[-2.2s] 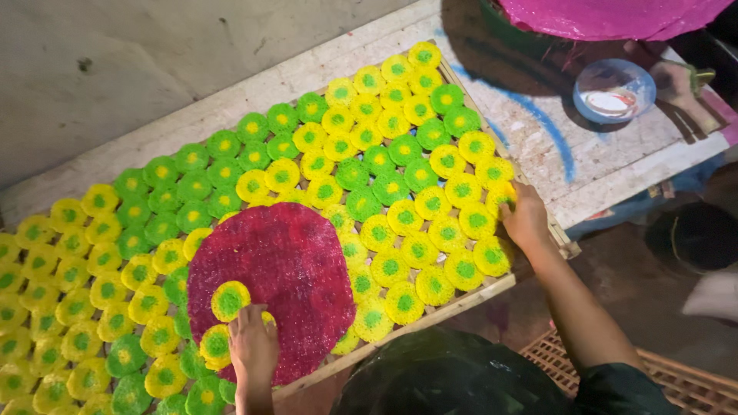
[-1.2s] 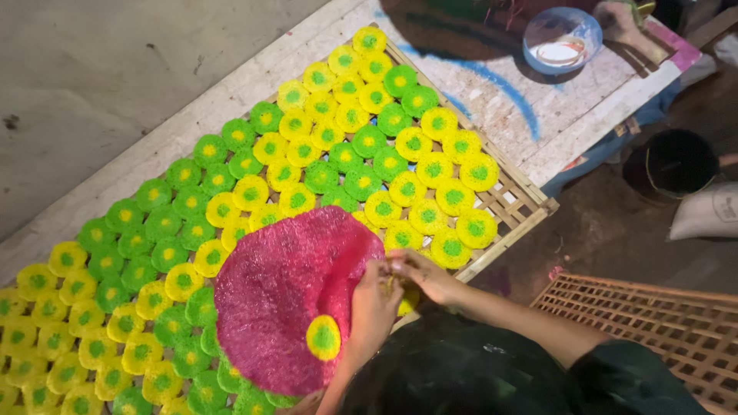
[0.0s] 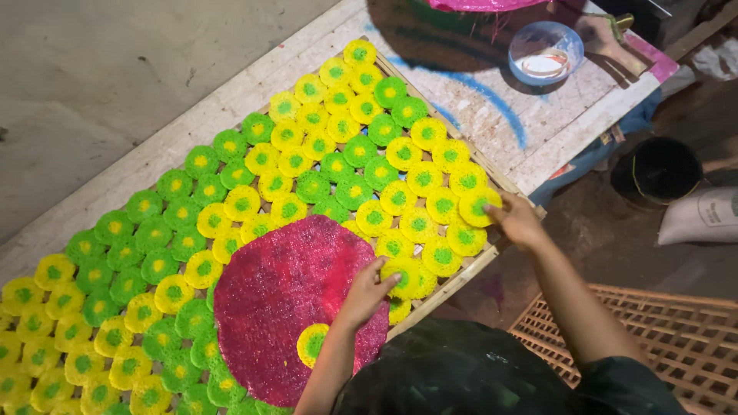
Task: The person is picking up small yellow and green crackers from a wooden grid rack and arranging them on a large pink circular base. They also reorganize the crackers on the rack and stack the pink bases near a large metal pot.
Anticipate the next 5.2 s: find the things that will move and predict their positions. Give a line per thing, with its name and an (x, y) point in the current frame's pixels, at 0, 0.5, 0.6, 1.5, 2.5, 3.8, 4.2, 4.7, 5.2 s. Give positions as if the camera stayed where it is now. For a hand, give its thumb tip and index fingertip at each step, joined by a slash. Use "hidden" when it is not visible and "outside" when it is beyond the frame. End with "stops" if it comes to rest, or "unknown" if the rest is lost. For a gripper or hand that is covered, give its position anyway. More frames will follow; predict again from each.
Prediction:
dark red round mat: (294, 305) (294, 305) (294, 305) (294, 305) (294, 305) (294, 305) (299, 327) (326, 264) outside
yellow cracker with green center: (402, 278) (418, 255) (430, 250) (516, 208) stops
yellow cracker with green center: (315, 345) (315, 345) (315, 345) (322, 342) (512, 228) (491, 237) stops
left hand: (401, 278)/(400, 264) (415, 255)/(411, 237) (414, 262)/(410, 237) (319, 340)/(309, 334) (313, 327)/(302, 313) (310, 327)/(299, 315) (284, 362)/(254, 353) (279, 382)/(251, 379) (349, 333)/(329, 333)
right hand: (485, 207)/(485, 198) (433, 247)/(423, 238) (445, 245)/(442, 235) (525, 213)/(538, 187) (516, 226)/(518, 209) (472, 203)/(476, 184) (332, 245)/(325, 225) (343, 165)/(345, 159) outside

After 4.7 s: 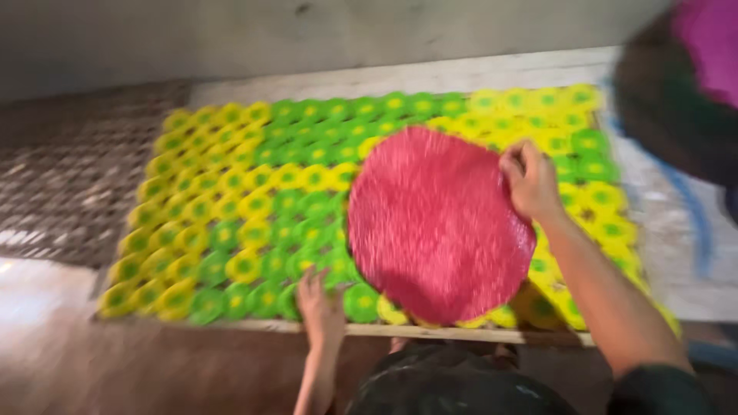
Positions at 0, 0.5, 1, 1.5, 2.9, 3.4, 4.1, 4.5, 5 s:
dark red round mat: (439, 226) outside outside outside hidden hidden hidden hidden hidden
large pink plastic sheet: (710, 46) (710, 46) (710, 46) outside hidden hidden hidden outside outside
left hand: (339, 287)/(324, 269) (415, 294)/(400, 282) (447, 326)/(433, 314) (441, 336)/(429, 326) outside (714, 67)/(694, 51) (725, 33)/(681, 34) outside outside
right hand: (507, 162)/(512, 159) outside outside outside outside outside outside outside outside

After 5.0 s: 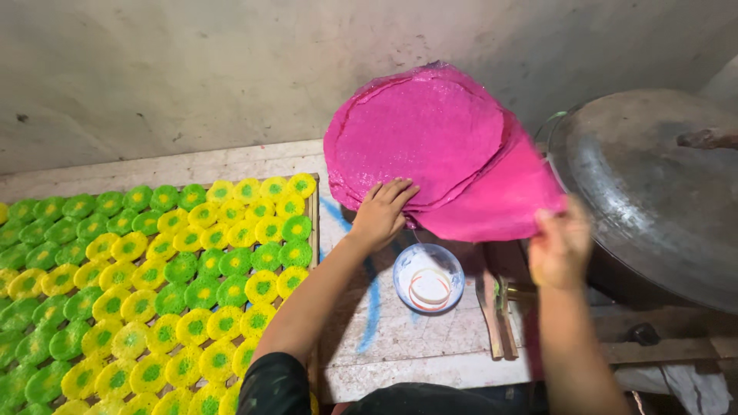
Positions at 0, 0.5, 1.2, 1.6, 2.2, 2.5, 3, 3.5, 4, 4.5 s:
large pink plastic sheet: (505, 190) (472, 81) (438, 136) (432, 141) (432, 141) (432, 141) (432, 141) hidden hidden hidden
yellow cracker with green center: (300, 404) (300, 404) (300, 404) (300, 404) (298, 398) (296, 381) (308, 414) (314, 406) stops
left hand: (402, 216)/(415, 186) (388, 155)/(425, 172) (369, 169)/(349, 149) (197, 342)/(179, 329) outside outside/(136, 408) outside outside/(235, 398) outside/(235, 396) outside/(238, 398)
right hand: (543, 213)/(553, 198) (528, 15)/outside (477, 188)/(514, 156) (377, 335)/(373, 313) (258, 381)/(257, 374) (250, 383)/(251, 370) outside outside/(255, 403) outside/(274, 390) outside/(293, 396)

